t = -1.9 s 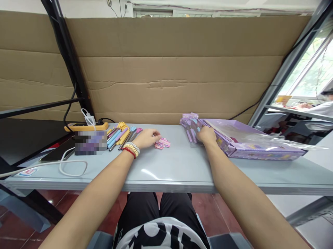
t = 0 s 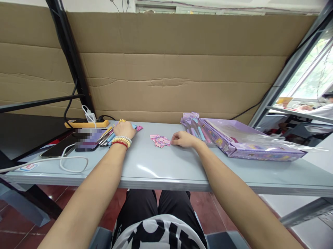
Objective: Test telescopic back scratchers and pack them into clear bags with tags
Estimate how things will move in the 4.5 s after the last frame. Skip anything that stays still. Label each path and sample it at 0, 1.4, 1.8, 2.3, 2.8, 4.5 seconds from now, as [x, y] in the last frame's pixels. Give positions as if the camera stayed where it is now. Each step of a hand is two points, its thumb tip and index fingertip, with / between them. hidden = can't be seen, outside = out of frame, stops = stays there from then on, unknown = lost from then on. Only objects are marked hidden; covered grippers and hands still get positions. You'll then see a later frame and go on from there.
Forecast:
left hand: [133, 129]/[128, 129] [131, 127]/[119, 128] [134, 129]/[118, 128] [128, 127]/[120, 128] [125, 130]/[120, 128] [133, 128]/[129, 129]
right hand: [172, 143]/[173, 144] [172, 144]/[173, 144] [172, 144]/[173, 144] [172, 144]/[173, 144] [172, 144]/[173, 144] [176, 115]/[172, 125]

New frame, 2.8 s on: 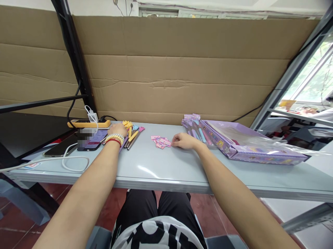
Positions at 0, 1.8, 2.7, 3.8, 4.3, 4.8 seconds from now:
left hand: [126, 130]/[122, 129] [134, 128]/[130, 129] [153, 131]/[153, 131] [154, 129]/[154, 133] [155, 128]/[151, 132] [153, 128]/[150, 129]
right hand: [173, 145]/[173, 146] [177, 117]/[173, 126] [195, 112]/[187, 119] [190, 115]/[187, 121] [184, 118]/[182, 121] [200, 117]/[196, 121]

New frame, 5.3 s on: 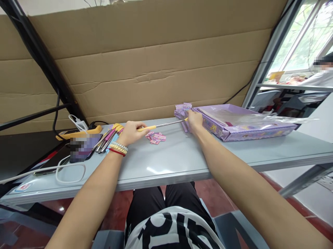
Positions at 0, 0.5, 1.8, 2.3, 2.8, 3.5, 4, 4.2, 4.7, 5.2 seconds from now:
yellow telescopic back scratcher: [168, 124] [169, 124] [186, 122] [186, 126] [183, 127] [184, 131] [182, 129] [182, 129] [183, 130] [177, 132]
yellow handle sleeve: [146, 129] [149, 129] [179, 146] [179, 151] [177, 150] [178, 151] [179, 147] [179, 148] [180, 150] [177, 150]
left hand: [149, 130]/[147, 131] [153, 130]/[152, 131] [191, 150]/[183, 152] [186, 153]/[181, 159] [182, 154]/[180, 158] [183, 156]/[181, 161] [182, 155]/[182, 157] [182, 155]/[181, 158] [183, 158]/[180, 159] [182, 158]/[177, 159]
right hand: [186, 111]/[188, 115] [187, 118]/[188, 118] [183, 87]/[192, 108] [167, 108]/[188, 116] [164, 123]/[184, 119] [166, 129]/[186, 126] [186, 92]/[182, 116] [186, 80]/[176, 103] [175, 91]/[186, 111] [169, 96]/[174, 111]

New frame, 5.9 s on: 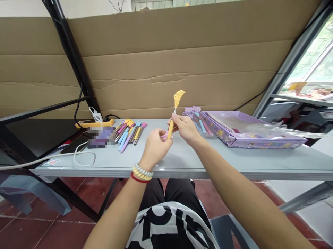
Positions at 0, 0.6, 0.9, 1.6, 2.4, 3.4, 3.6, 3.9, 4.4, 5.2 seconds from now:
yellow telescopic back scratcher: [174, 113] [177, 111] [179, 116] [177, 118] [168, 119] [165, 121] [165, 120] [167, 110] [177, 111] [168, 117]
yellow handle sleeve: [171, 129] [178, 123] [179, 127] [179, 130] [156, 124] [152, 126] [152, 124] [128, 113] [114, 114] [152, 122]
left hand: [171, 138]/[167, 134] [126, 143]/[118, 142] [128, 137]/[122, 139] [143, 118]/[136, 120] [163, 124]/[167, 120] [165, 122]/[164, 123] [164, 121]/[163, 122] [140, 113]/[142, 114] [125, 112]/[128, 112] [165, 119]/[163, 121]
right hand: [169, 113]/[169, 124] [174, 106]/[175, 114] [176, 109]/[177, 118] [173, 113]/[176, 122] [178, 112]/[179, 115] [173, 114]/[174, 118] [174, 109]/[175, 117] [210, 102]/[208, 108] [250, 108]/[240, 111] [181, 105]/[180, 116]

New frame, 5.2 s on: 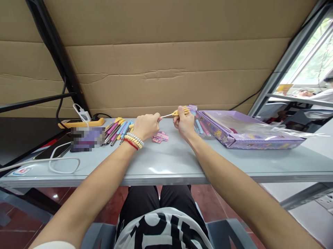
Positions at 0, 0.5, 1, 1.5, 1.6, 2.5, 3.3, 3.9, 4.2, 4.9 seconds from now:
yellow telescopic back scratcher: [163, 117] [158, 119] [169, 109] [162, 118] [160, 121] [158, 123] [163, 111] [155, 117] [155, 123] [155, 124]
yellow handle sleeve: [146, 122] [143, 123] [113, 113] [145, 123] [144, 126] [143, 128] [115, 113] [135, 119] [141, 127] [141, 128]
left hand: [159, 119]/[157, 121] [159, 118]/[155, 122] [128, 113]/[128, 115] [161, 118]/[156, 121] [164, 120]/[159, 123] [161, 123]/[158, 128] [130, 112]/[131, 115] [151, 116]/[152, 118] [158, 122]/[155, 126] [158, 126]/[159, 125]

